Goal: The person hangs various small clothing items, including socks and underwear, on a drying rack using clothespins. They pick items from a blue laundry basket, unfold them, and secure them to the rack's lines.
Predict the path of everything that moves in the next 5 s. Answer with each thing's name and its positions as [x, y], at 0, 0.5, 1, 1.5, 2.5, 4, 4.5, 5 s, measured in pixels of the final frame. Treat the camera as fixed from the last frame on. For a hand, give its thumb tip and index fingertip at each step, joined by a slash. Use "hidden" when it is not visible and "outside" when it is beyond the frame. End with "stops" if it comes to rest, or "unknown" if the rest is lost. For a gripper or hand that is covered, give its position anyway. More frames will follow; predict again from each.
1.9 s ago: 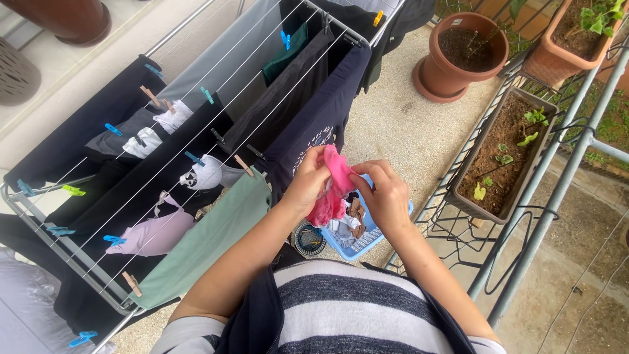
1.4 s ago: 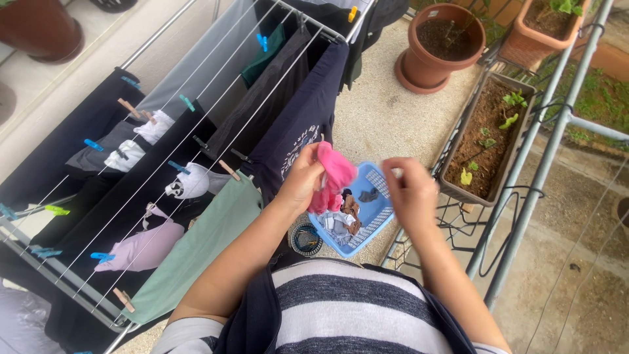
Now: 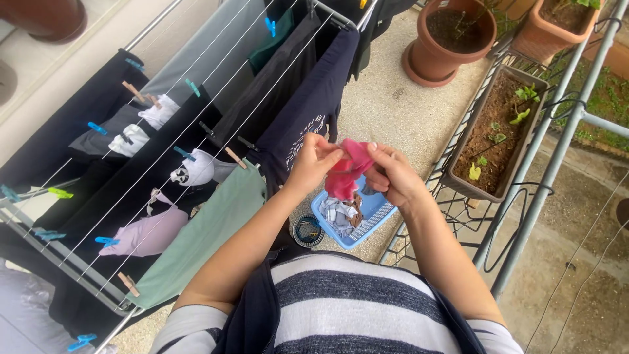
pink underwear: [347, 169] [378, 168] [367, 159] [364, 165] [307, 116] [209, 53] [204, 71] [216, 67]
left hand: [346, 153]/[331, 144] [371, 198]/[366, 187] [309, 129]/[304, 129] [326, 187]/[314, 179] [304, 116]/[291, 109] [171, 30]/[175, 29] [203, 53]/[207, 50] [212, 66]/[206, 55]
right hand: [367, 144]/[361, 152] [397, 150]/[390, 153] [428, 156]/[427, 164] [391, 171]/[387, 165] [312, 107]/[312, 99] [241, 60]/[238, 59] [209, 63]/[205, 50] [221, 48]/[215, 41]

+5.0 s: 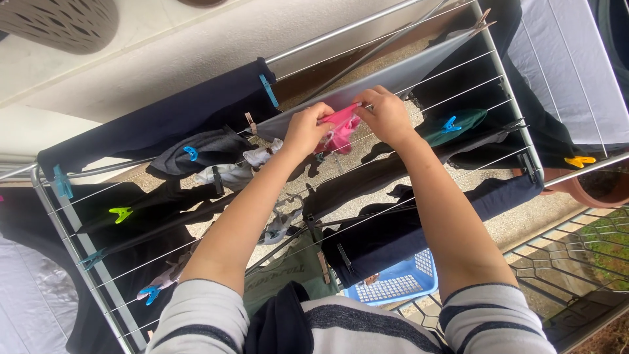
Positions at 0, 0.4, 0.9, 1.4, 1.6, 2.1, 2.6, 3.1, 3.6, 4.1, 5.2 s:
pink underwear: [340, 129] [337, 133] [328, 126] [336, 138] [334, 138] [328, 149] [333, 138] [333, 140] [330, 142] [328, 131] [375, 171]
dark gray clothespin: hidden hidden hidden hidden hidden hidden [337, 114] [333, 124] [334, 132] [331, 119] hidden
left hand: [337, 127]/[336, 112] [327, 132]/[328, 127] [312, 123]/[315, 111] [330, 133]/[331, 126] [331, 131]/[334, 120] [329, 129]/[330, 128] [329, 120]/[329, 114] [330, 142]/[329, 130] [331, 142]/[328, 130] [317, 132]/[320, 120] [412, 295]/[414, 291]
right hand: [356, 111]/[355, 101] [354, 122]/[354, 116] [342, 109]/[347, 107] [337, 116]/[344, 114] [327, 94]/[344, 102] [308, 112]/[314, 100] [340, 104]/[340, 104] [330, 112]/[331, 109] [326, 121]/[329, 118] [349, 131]/[355, 100] [418, 328]/[418, 324]

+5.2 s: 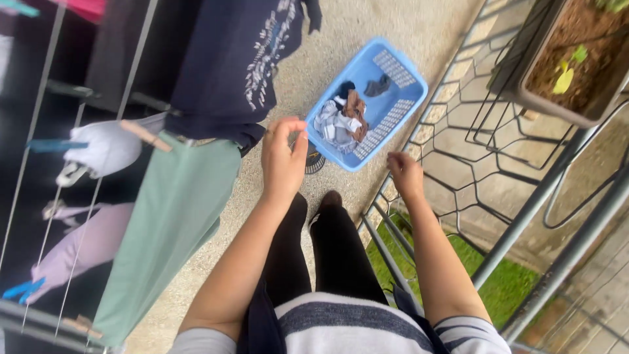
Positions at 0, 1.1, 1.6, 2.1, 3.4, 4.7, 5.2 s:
white underwear: hidden [340, 114] [340, 114] [342, 119] [337, 146] [322, 182] [328, 176]
brown stocking: [356, 111] [356, 111] [357, 91] [368, 111] stops
left hand: [306, 135]/[304, 130] [330, 159]/[330, 157] [329, 156]/[331, 156] [331, 154]/[331, 154] [335, 168]/[340, 167] [331, 202]/[328, 209] [334, 196]/[335, 200]
right hand: [388, 160]/[387, 157] [340, 129]/[344, 103] [369, 93]/[373, 89] [354, 130]/[362, 126] [354, 112]/[362, 105] [316, 145]/[314, 146] [325, 166]/[326, 163]

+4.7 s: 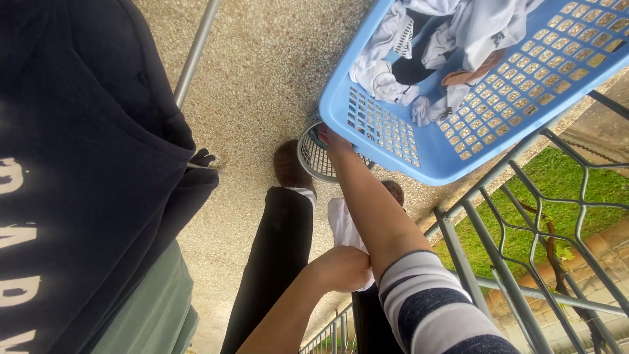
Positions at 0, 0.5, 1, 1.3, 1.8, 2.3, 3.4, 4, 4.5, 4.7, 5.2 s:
white underwear: [346, 231] [361, 230] [391, 256] [411, 304] outside hidden hidden hidden hidden hidden hidden
wooden clothespin: hidden hidden [408, 253] [440, 302] outside hidden hidden hidden hidden hidden hidden
left hand: [362, 270]/[354, 280] [371, 264]/[367, 260] [394, 291]/[392, 288] outside/[407, 348] outside unknown
right hand: [329, 119]/[324, 119] [347, 175]/[349, 167] [410, 226]/[402, 229] [431, 245]/[388, 241] outside unknown

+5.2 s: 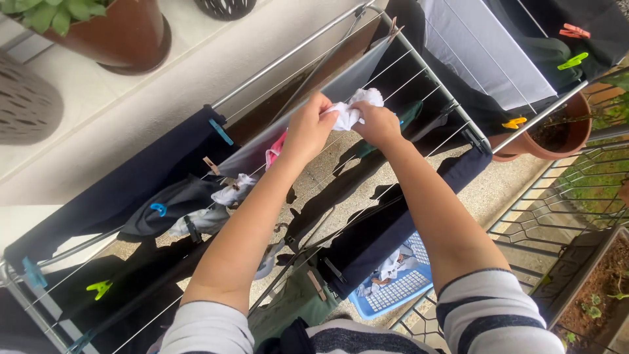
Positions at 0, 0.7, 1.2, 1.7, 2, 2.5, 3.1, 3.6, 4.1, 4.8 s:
white underwear: [352, 108] [361, 104] [380, 77] [340, 127] [329, 119] [329, 128] [327, 124] [331, 107] stops
wooden clothespin: hidden [428, 86] [450, 93] [403, 89] [358, 100] [332, 101] [349, 100] [363, 100] stops
left hand: [338, 115]/[332, 110] [360, 106]/[355, 105] [374, 74]/[371, 74] [337, 105]/[330, 106] [326, 110]/[315, 109] [321, 112]/[314, 113] [319, 114]/[312, 111] [314, 120]/[299, 102] [379, 195]/[375, 178] [419, 268]/[418, 256]
right hand: [353, 125]/[353, 109] [406, 103]/[404, 100] [432, 120]/[418, 114] [398, 107]/[394, 100] [357, 118]/[355, 106] [336, 117]/[337, 115] [335, 118]/[332, 116] [352, 136]/[351, 124] [466, 248]/[468, 237] [408, 327]/[406, 324]

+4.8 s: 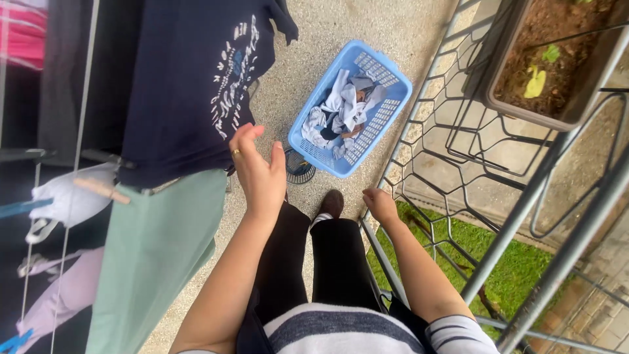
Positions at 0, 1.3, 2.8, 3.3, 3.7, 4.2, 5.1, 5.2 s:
white ankle sock: hidden [349, 107] [290, 170] [257, 181] [252, 156] [222, 150] [173, 174] [177, 164]
left hand: [277, 146]/[261, 132] [294, 140]/[290, 134] [307, 207]/[295, 203] [227, 156]/[234, 153] [234, 208]/[251, 173] [201, 154]/[198, 153] [134, 152]/[134, 148] [138, 150]/[139, 147]
right hand: [363, 197]/[363, 193] [351, 114]/[356, 102] [310, 198]/[308, 198] [256, 193]/[268, 184] [271, 166]/[279, 158] [231, 157]/[251, 148] [137, 198]/[160, 144] [159, 185]/[171, 140]

